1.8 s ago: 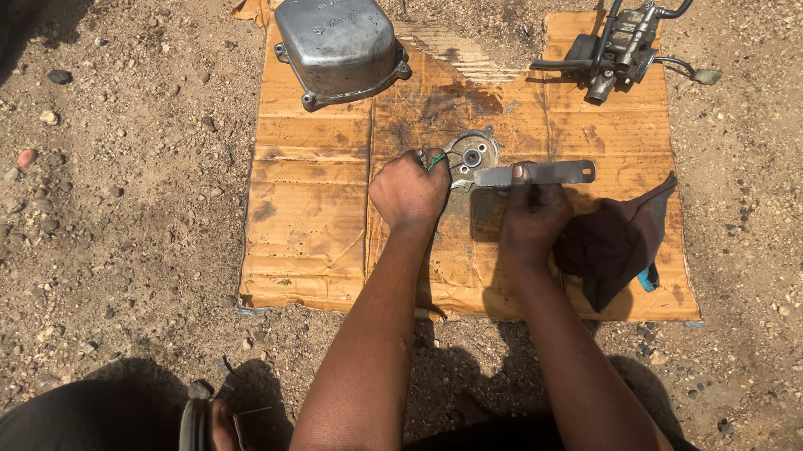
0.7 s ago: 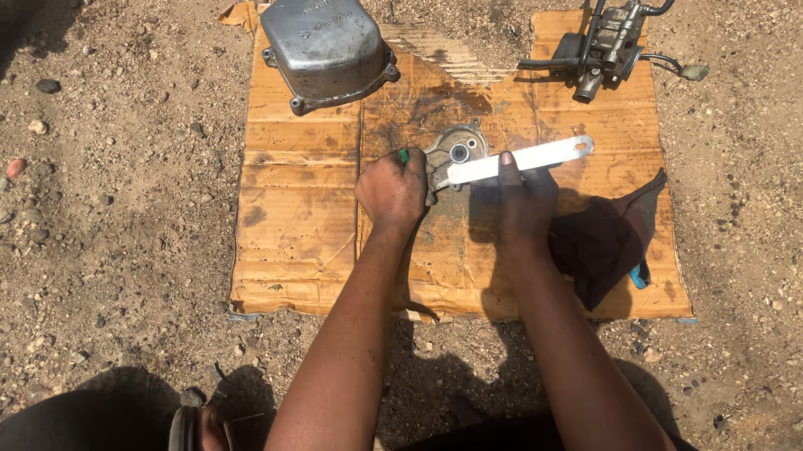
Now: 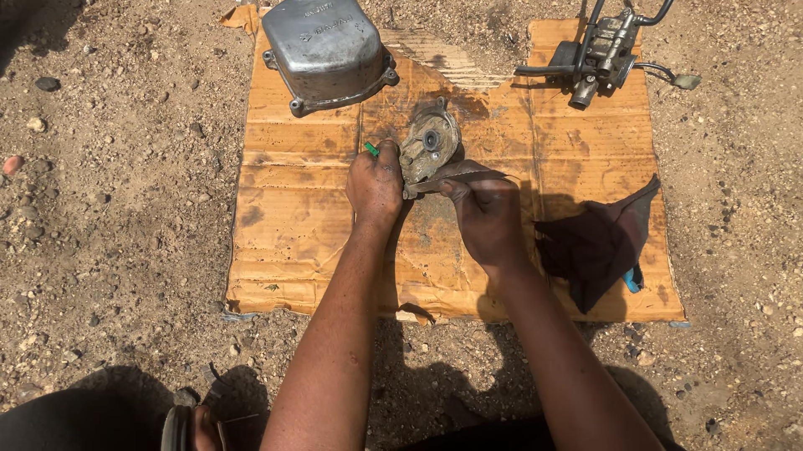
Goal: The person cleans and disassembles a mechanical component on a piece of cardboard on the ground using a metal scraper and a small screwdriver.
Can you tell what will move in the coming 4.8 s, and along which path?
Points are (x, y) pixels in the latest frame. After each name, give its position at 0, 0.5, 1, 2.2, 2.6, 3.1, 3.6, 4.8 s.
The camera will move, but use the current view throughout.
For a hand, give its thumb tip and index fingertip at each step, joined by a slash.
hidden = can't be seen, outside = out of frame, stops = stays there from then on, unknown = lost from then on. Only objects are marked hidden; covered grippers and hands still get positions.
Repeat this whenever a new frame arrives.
flat metal scraper blade: (462, 179) (479, 174) (479, 172) (459, 182) (474, 167) (472, 171) (471, 176) (482, 162)
small metal housing with green wire: (427, 148) (424, 145) (431, 145) (435, 153) (443, 158) (444, 161) (449, 163) (458, 198)
left hand: (388, 142)/(392, 172) (387, 141)/(390, 173) (389, 134)/(390, 168) (398, 142)/(395, 174) (411, 152)/(405, 173) (408, 147)/(401, 172) (412, 151)/(403, 171) (433, 168)/(423, 185)
right hand: (450, 182)/(441, 183) (460, 181)/(454, 184) (455, 185)/(451, 187) (451, 186)/(438, 174) (458, 176)/(453, 176) (455, 180)/(452, 188) (459, 176)/(449, 175) (468, 175)/(468, 182)

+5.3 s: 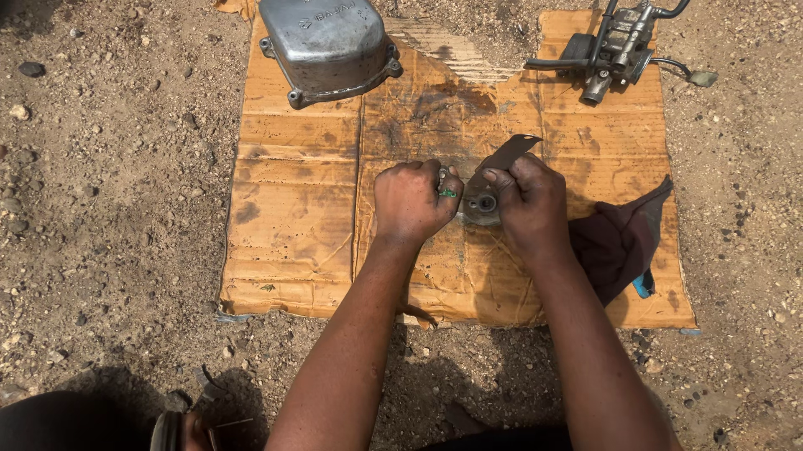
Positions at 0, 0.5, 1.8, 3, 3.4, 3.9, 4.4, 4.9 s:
flat metal scraper blade: (501, 160) (508, 159) (546, 154) (602, 124) (606, 123) (582, 145) (540, 153) (536, 169)
small metal housing with green wire: (473, 203) (475, 199) (502, 171) (483, 140) (458, 158) (456, 184) (460, 190) (482, 181)
left hand: (453, 173)/(435, 184) (451, 173)/(434, 180) (472, 185)/(466, 160) (441, 200)/(456, 138) (437, 176)/(427, 170) (421, 169)/(425, 187) (432, 176)/(426, 188) (485, 166)/(457, 164)
right hand: (492, 170)/(499, 181) (498, 170)/(490, 170) (536, 151)/(529, 161) (584, 145)/(575, 157) (583, 145)/(574, 154) (588, 137)/(560, 128) (518, 163)/(523, 156) (515, 170)/(513, 164)

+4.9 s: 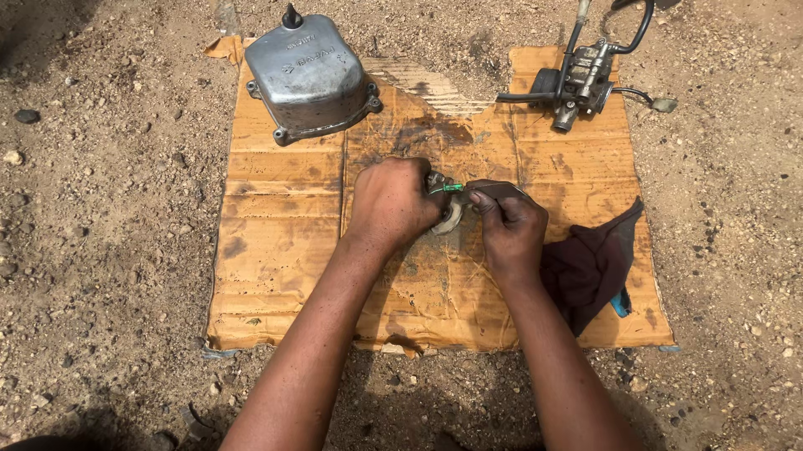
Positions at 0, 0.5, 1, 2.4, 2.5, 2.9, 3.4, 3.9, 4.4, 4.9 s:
flat metal scraper blade: (496, 192) (499, 193) (501, 180) (478, 232) (473, 237) (474, 225) (465, 219) (472, 215) (496, 191) (571, 153)
small metal housing with green wire: (445, 204) (461, 190) (455, 194) (451, 194) (450, 194) (453, 192) (456, 197) (454, 193) (455, 192) (442, 203)
left hand: (447, 190)/(421, 189) (456, 182)/(439, 173) (455, 175)/(448, 161) (477, 174)/(461, 160) (471, 177)/(461, 160) (469, 174)/(467, 151) (473, 180)/(472, 152) (466, 175)/(469, 151) (469, 183)/(466, 152) (441, 186)/(443, 155)
right hand: (476, 193)/(475, 187) (486, 196)/(484, 200) (490, 189)/(483, 189) (471, 233)/(465, 225) (474, 245)/(451, 215) (460, 233)/(458, 226) (447, 223)/(451, 219) (463, 212)/(471, 217) (480, 200)/(485, 192) (548, 154)/(562, 149)

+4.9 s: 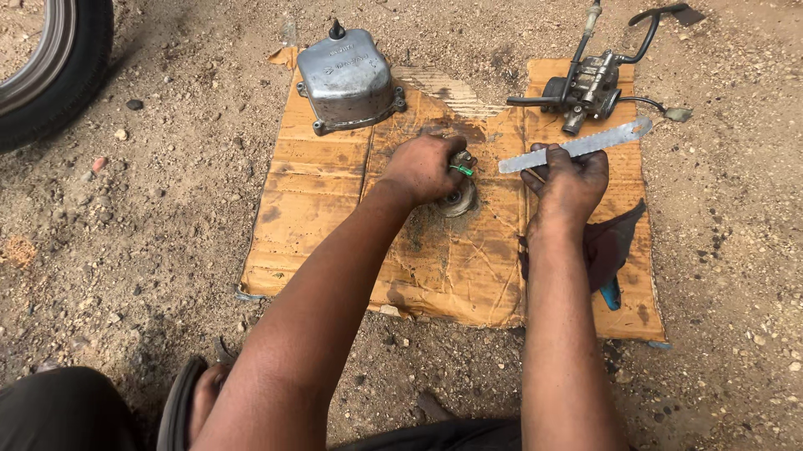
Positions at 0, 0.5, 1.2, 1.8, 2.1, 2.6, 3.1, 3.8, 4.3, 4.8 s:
flat metal scraper blade: (575, 148) (637, 178) (571, 318) outside outside (498, 198) (504, 216) (453, 228) (456, 238) (448, 231)
small metal housing with green wire: (457, 189) (443, 189) (461, 195) (464, 216) (469, 184) (463, 190) (436, 185) (443, 178) stops
left hand: (457, 173)/(461, 147) (437, 178)/(425, 164) (453, 154)/(451, 148) (475, 206)/(479, 186) (482, 169)/(482, 158) (462, 183)/(470, 140) (436, 195)/(472, 146) (471, 176)/(483, 162) (486, 176)/(496, 164) (482, 177)/(495, 161)
right hand: (554, 148)/(567, 144) (638, 166)/(624, 163) (772, 425)/(741, 424) (509, 438)/(491, 424) outside (477, 190)/(483, 172) (489, 211)/(493, 206) (452, 238)/(445, 203) (451, 247)/(452, 217) (443, 236)/(438, 204)

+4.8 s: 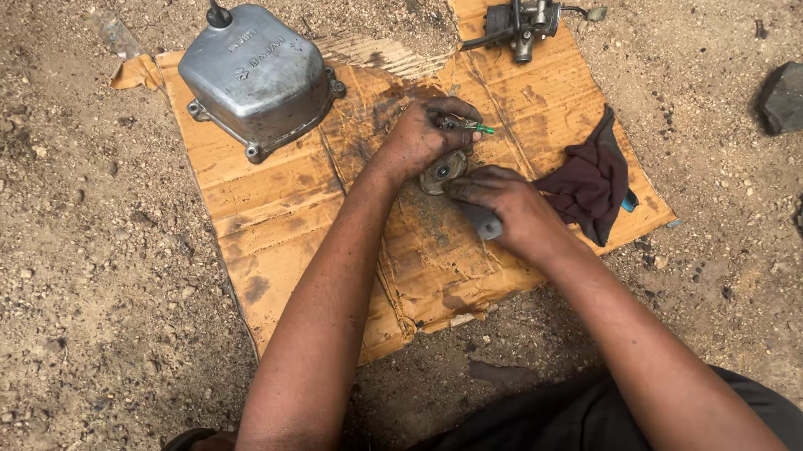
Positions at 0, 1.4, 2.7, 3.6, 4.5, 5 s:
flat metal scraper blade: (476, 213) (498, 177) (506, 168) (475, 172) (478, 182) (476, 180)
left hand: (479, 142)/(478, 120) (480, 126)/(474, 117) (468, 125)/(466, 112) unknown
right hand: (470, 220)/(449, 191) (479, 172)/(480, 176) (476, 174)/(487, 178) (456, 175)/(455, 173) (462, 181)/(461, 174) (462, 181)/(464, 169)

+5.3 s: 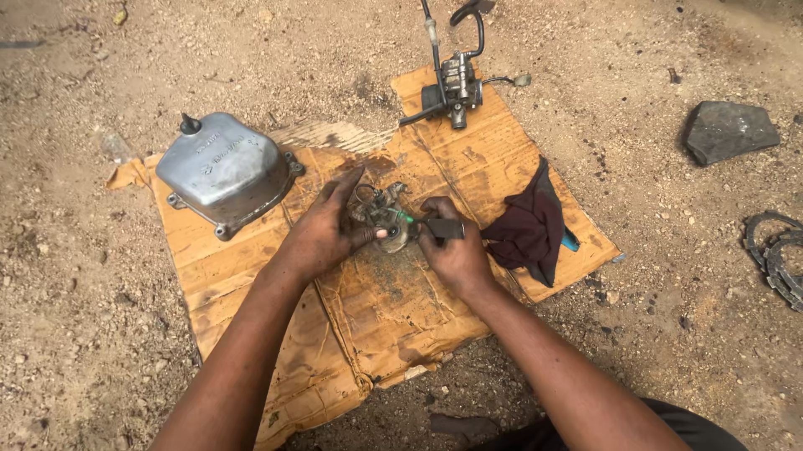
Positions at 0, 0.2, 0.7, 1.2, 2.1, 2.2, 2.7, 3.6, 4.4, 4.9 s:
flat metal scraper blade: (440, 228) (442, 229) (458, 227) (460, 228) (441, 231) (457, 227) (445, 225) (444, 237) (462, 236) (474, 228)
left hand: (386, 229)/(368, 168) (387, 226)/(373, 215) (391, 234)/(376, 231) (392, 235)/(376, 233) (392, 233)/(378, 232) (394, 235)/(378, 228) (394, 235)/(377, 228) (398, 234)/(376, 241) (397, 241)/(375, 248) (396, 234)/(370, 250)
right hand: (424, 231)/(426, 222) (422, 229)/(424, 233) (434, 226)/(436, 229) (439, 226)/(430, 235) (427, 228)/(431, 230) (432, 231)/(430, 232) (426, 227)/(423, 236) (432, 234)/(426, 238) (445, 229)/(434, 238) (450, 221)/(437, 229)

